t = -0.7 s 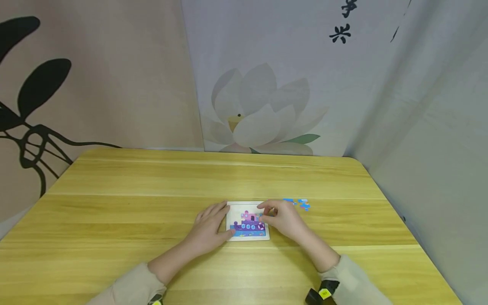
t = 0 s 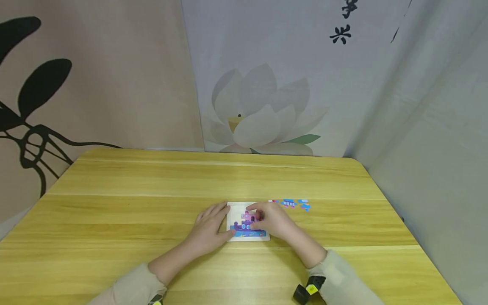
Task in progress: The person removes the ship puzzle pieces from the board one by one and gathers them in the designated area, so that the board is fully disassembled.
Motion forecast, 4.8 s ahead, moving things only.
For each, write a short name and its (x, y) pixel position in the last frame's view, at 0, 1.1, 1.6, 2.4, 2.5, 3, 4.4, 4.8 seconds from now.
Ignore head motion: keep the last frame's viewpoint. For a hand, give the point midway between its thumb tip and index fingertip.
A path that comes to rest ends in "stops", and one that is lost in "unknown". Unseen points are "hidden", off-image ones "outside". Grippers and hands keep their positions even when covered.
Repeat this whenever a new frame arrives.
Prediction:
pink pig puzzle piece: (247, 218) (248, 218) (248, 217) (255, 216) (258, 215) (273, 216) (293, 218) (292, 219)
right hand: (243, 218) (243, 219) (243, 216) (252, 211) (255, 211) (270, 212) (288, 214) (287, 214)

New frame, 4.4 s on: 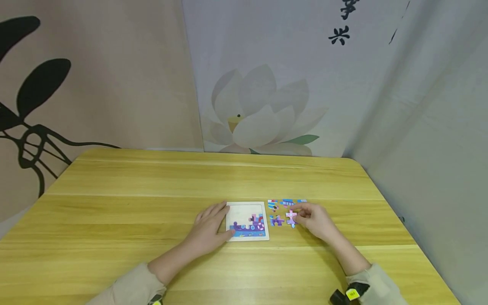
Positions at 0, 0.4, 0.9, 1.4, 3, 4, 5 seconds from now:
right hand: (287, 214) (285, 215) (285, 214) (280, 209) (252, 219) stops

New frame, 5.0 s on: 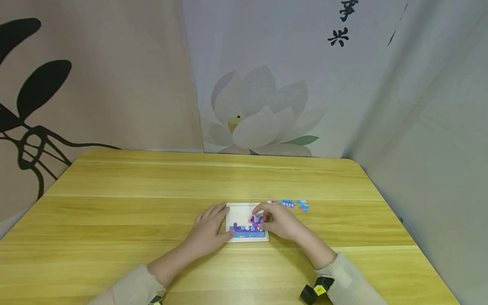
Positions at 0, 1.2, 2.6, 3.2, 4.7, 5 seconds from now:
purple and sky-blue side puzzle piece: (258, 219) (265, 216) (305, 218) (306, 220) hidden hidden
right hand: (252, 221) (259, 216) (299, 216) (302, 218) (288, 216) (277, 217)

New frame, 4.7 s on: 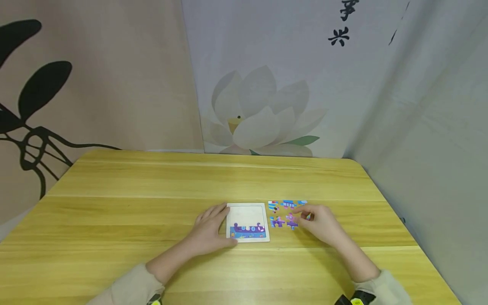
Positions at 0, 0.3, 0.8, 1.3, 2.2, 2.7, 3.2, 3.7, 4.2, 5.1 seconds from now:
right hand: (289, 217) (279, 217) (258, 219) (242, 225) (234, 230) stops

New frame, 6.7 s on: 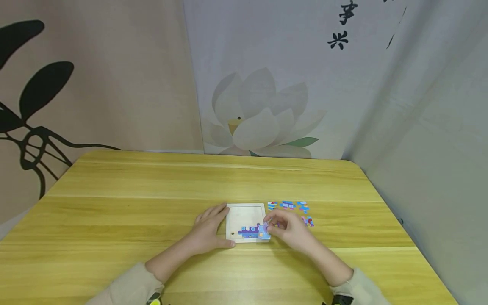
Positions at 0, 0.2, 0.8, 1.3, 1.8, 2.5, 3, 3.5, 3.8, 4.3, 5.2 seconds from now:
ship bow corner puzzle piece: (264, 231) (271, 232) (278, 238) (280, 240) stops
right hand: (261, 226) (267, 227) (273, 233) (274, 235) (274, 237) (268, 231) (256, 230) (248, 231) stops

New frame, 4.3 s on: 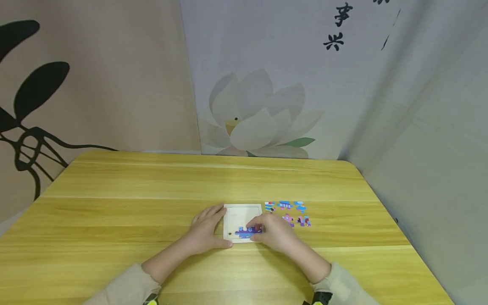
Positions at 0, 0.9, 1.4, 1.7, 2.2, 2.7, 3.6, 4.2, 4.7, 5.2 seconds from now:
ship hull puzzle piece with portholes: (245, 232) (245, 231) (245, 232) (244, 232) (246, 229) (259, 230) (281, 232) (291, 238) stops
right hand: (244, 233) (245, 233) (245, 233) (244, 232) (246, 228) (259, 228) (281, 229) (290, 234) (290, 237) (290, 239)

